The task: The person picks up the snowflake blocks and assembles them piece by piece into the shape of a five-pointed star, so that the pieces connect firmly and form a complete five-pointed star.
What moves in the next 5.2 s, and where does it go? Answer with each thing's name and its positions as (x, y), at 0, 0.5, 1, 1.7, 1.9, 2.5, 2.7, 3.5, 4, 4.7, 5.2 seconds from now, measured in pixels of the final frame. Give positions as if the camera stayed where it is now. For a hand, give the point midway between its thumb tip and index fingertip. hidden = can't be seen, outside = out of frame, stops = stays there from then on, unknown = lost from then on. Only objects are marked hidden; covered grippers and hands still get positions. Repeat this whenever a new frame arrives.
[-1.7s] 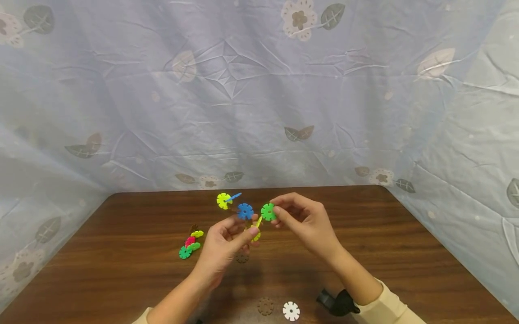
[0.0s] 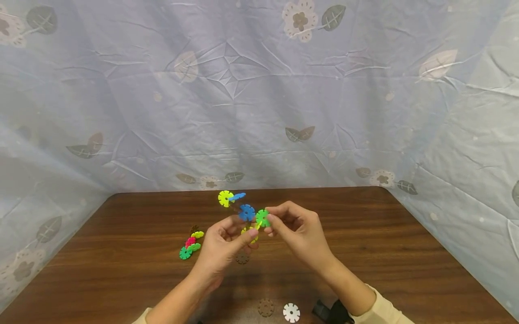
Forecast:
yellow, blue and brown snowflake block assembly: (245, 213) (244, 210) (234, 211) (206, 196) (198, 192) (198, 192) (199, 193) (201, 193) (206, 196) (229, 210) (237, 215)
green snowflake block: (263, 219) (261, 216) (251, 217) (227, 200) (219, 196) (219, 197) (220, 197) (221, 198) (225, 202) (246, 218) (255, 224)
dark blue, green and yellow snowflake block cluster: hidden hidden hidden (218, 234) (218, 234) (217, 232) (217, 232) (222, 229) (238, 220) (262, 235) (271, 239)
left hand: (256, 225) (254, 220) (247, 216) (221, 201) (213, 196) (212, 197) (212, 198) (215, 199) (220, 201) (240, 216) (248, 222)
right hand: (267, 216) (266, 214) (256, 215) (241, 208) (232, 217) (216, 232) (215, 233) (220, 227) (234, 218) (255, 236) (263, 241)

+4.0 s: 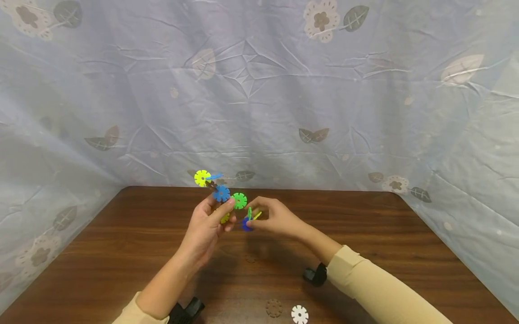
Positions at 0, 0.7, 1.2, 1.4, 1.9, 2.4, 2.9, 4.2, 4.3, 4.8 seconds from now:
yellow, blue and brown snowflake block assembly: (221, 194) (243, 210) (251, 214) (253, 215) (257, 219) (255, 217) (249, 213) stops
green snowflake block: (239, 201) (260, 218) (268, 224) (269, 225) (273, 231) (271, 229) (266, 223) stops
dark blue, green and yellow snowflake block cluster: (251, 220) (278, 236) (286, 240) (286, 241) (289, 244) (290, 238) (285, 226) (283, 231) stops
left hand: (234, 200) (254, 216) (262, 222) (263, 224) (264, 229) (264, 227) (260, 221) stops
right hand: (246, 217) (269, 236) (277, 243) (278, 244) (280, 247) (280, 239) (279, 230) (275, 238) stops

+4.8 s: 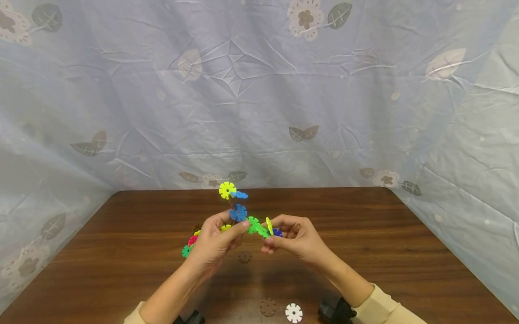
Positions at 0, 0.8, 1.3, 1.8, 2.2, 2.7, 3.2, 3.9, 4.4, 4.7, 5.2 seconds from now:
yellow, blue and brown snowflake block assembly: (238, 213) (240, 215) (240, 217) (239, 216) (236, 214) (231, 210) (230, 209) (231, 198) (229, 199) (229, 199) (220, 195)
green snowflake block: (252, 225) (254, 228) (254, 230) (253, 226) (251, 223) (247, 220) (246, 219) (241, 212) (237, 212) (237, 213) (229, 208)
dark blue, green and yellow snowflake block cluster: (270, 229) (272, 231) (272, 232) (270, 231) (268, 227) (264, 225) (263, 225) (258, 222) (254, 224) (254, 225) (247, 219)
left hand: (247, 224) (248, 226) (248, 228) (249, 224) (248, 222) (242, 219) (241, 218) (252, 215) (258, 220) (258, 222) (251, 214)
right hand: (264, 237) (266, 239) (267, 240) (264, 238) (263, 233) (269, 228) (269, 233) (264, 232) (258, 236) (258, 236) (265, 256)

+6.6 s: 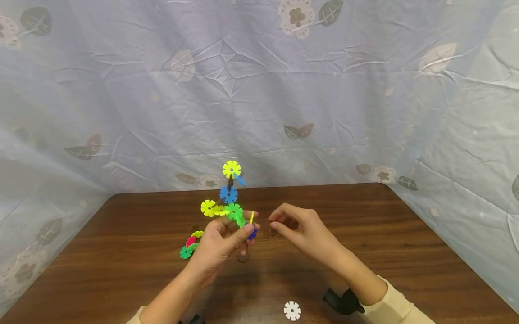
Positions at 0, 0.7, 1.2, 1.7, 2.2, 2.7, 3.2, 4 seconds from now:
yellow, blue and brown snowflake block assembly: (229, 197) (237, 201) (244, 204) (246, 203) (243, 195) (248, 197) (243, 195) (187, 165)
green snowflake block: (234, 212) (242, 217) (247, 220) (247, 219) (242, 211) (243, 210) (237, 209) (185, 179)
dark blue, green and yellow snowflake block cluster: (251, 226) (255, 231) (256, 233) (256, 233) (251, 228) (245, 231) (237, 227) (193, 200)
brown snowflake block: (269, 227) (266, 217) (262, 219) (260, 221) (261, 218) (256, 219) (252, 217) (202, 183)
left hand: (255, 220) (260, 230) (262, 234) (261, 234) (257, 223) (252, 223) (247, 218) (199, 187)
right hand: (269, 226) (271, 213) (268, 216) (266, 217) (266, 214) (262, 217) (261, 216) (227, 234)

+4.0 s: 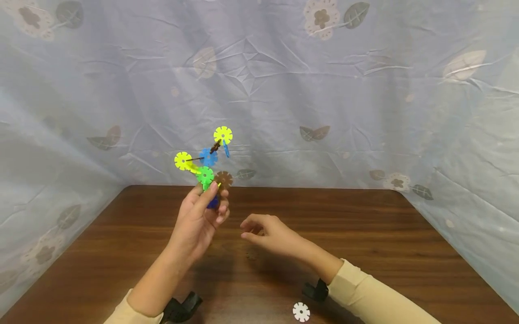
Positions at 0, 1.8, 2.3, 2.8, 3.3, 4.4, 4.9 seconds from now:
yellow, blue and brown snowflake block assembly: (208, 161) (214, 166) (223, 172) (227, 178) (233, 181) (252, 191) (250, 192)
green snowflake block: (205, 176) (211, 180) (220, 186) (223, 191) (229, 195) (244, 203) (242, 204)
dark blue, green and yellow snowflake block cluster: (212, 196) (218, 201) (225, 207) (229, 212) (234, 215) stops
brown snowflake block: (224, 180) (229, 184) (236, 192) (240, 197) (245, 201) (259, 214) (258, 214)
pink and green snowflake block cluster: hidden hidden (252, 224) (277, 218) (285, 213) (280, 214) (277, 215)
left hand: (219, 184) (224, 188) (230, 194) (232, 196) (238, 200) (253, 209) (254, 209)

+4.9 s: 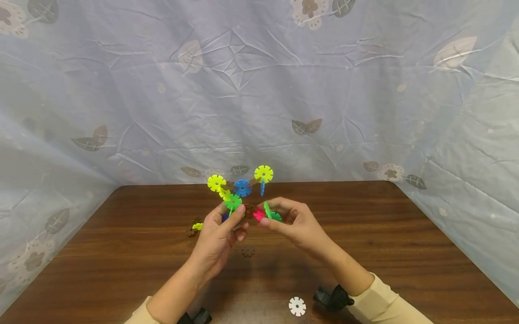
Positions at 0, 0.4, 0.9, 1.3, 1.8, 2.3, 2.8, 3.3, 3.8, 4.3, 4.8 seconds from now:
yellow, blue and brown snowflake block assembly: (241, 190) (245, 193) (241, 191) (234, 187) (231, 183) (247, 179) (243, 184) (241, 188) stops
green snowflake block: (233, 202) (236, 205) (232, 203) (226, 198) (223, 194) (235, 186) (229, 189) (227, 192) stops
dark blue, green and yellow snowflake block cluster: (229, 215) (230, 217) (228, 215) (221, 212) (227, 216) (223, 202) (219, 206) (216, 208) (211, 205) stops
brown snowflake block: (249, 212) (250, 214) (248, 212) (242, 207) (240, 205) (243, 201) (237, 207) (233, 208) stops
pink and green snowflake block cluster: (267, 213) (266, 216) (264, 214) (258, 211) (257, 211) (259, 207) (253, 211) (249, 215) stops
left hand: (245, 207) (248, 210) (244, 209) (237, 204) (234, 198) (235, 201) (251, 208) stops
right hand: (259, 217) (258, 220) (256, 217) (267, 214) (265, 218) (267, 214) (261, 220) (256, 224) (275, 260) (291, 300) (291, 299)

